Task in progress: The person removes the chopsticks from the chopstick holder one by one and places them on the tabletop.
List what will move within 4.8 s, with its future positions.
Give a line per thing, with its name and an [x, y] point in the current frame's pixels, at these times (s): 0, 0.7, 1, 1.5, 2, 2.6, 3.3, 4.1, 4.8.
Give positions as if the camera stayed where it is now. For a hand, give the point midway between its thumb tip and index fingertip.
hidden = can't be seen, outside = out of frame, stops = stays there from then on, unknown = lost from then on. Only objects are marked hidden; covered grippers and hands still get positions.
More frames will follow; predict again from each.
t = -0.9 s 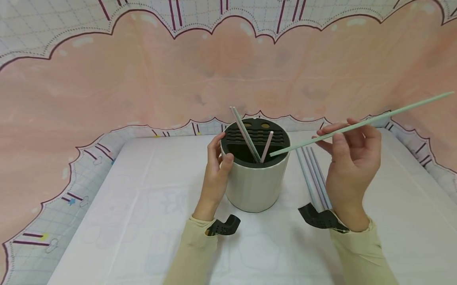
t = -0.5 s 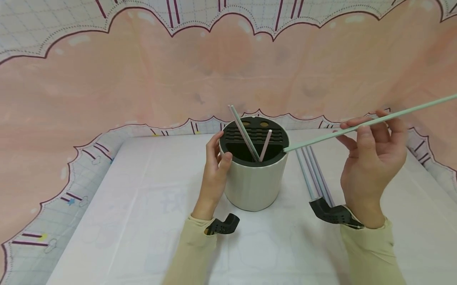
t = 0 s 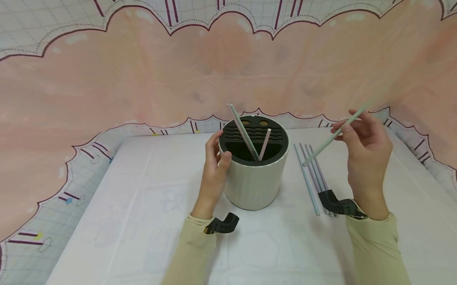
light green chopstick: [338, 132] [302, 157] [302, 174] [304, 177] stops
right hand: [341, 119] [296, 152] [295, 164] [297, 169] [296, 170] [293, 143] [284, 138] [256, 151] [252, 161]

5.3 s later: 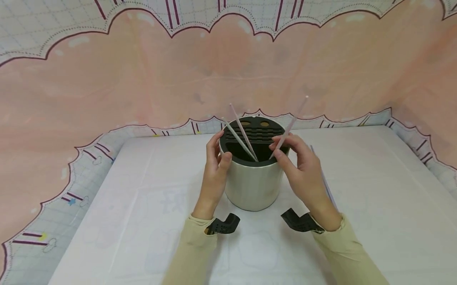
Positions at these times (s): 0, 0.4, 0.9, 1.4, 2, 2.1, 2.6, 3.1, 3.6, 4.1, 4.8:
pink chopstick: [288, 129] [330, 125] [367, 121] [331, 138] [315, 157] [314, 161] [311, 177] [310, 179] hidden hidden hidden
right hand: [270, 146] [300, 131] [346, 119] [333, 120] [309, 150] [308, 153] [304, 166] [302, 169] [295, 142] [286, 137] [256, 136]

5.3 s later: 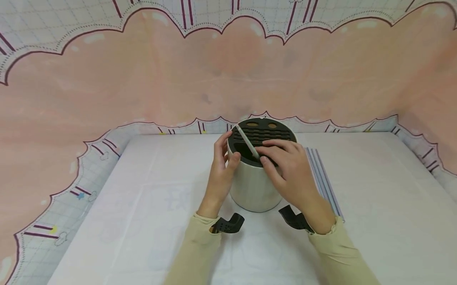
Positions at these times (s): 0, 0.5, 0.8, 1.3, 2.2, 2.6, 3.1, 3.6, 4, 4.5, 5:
light green chopstick: [248, 142] [253, 147] [258, 145] [283, 138] [388, 116] [351, 127] [339, 153] [334, 167] [331, 177] stops
right hand: [254, 153] [258, 166] [262, 168] [269, 154] [358, 122] [338, 130] [332, 147] [328, 162] [327, 172] [326, 166] [310, 141]

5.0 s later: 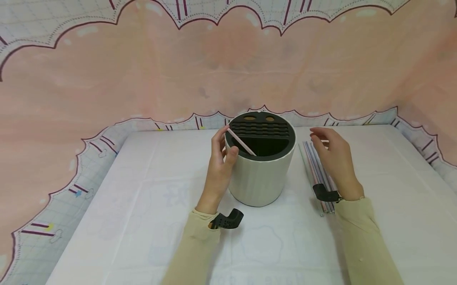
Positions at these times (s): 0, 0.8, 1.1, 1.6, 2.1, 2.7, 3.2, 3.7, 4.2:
pink chopstick: [241, 142] [241, 142] [241, 142] [247, 140] [256, 133] [322, 119] [374, 114] [318, 130] [304, 155]
right hand: [308, 133] [267, 143] [254, 151] [254, 156] [256, 153] [300, 128] [370, 108] [315, 124] [299, 150]

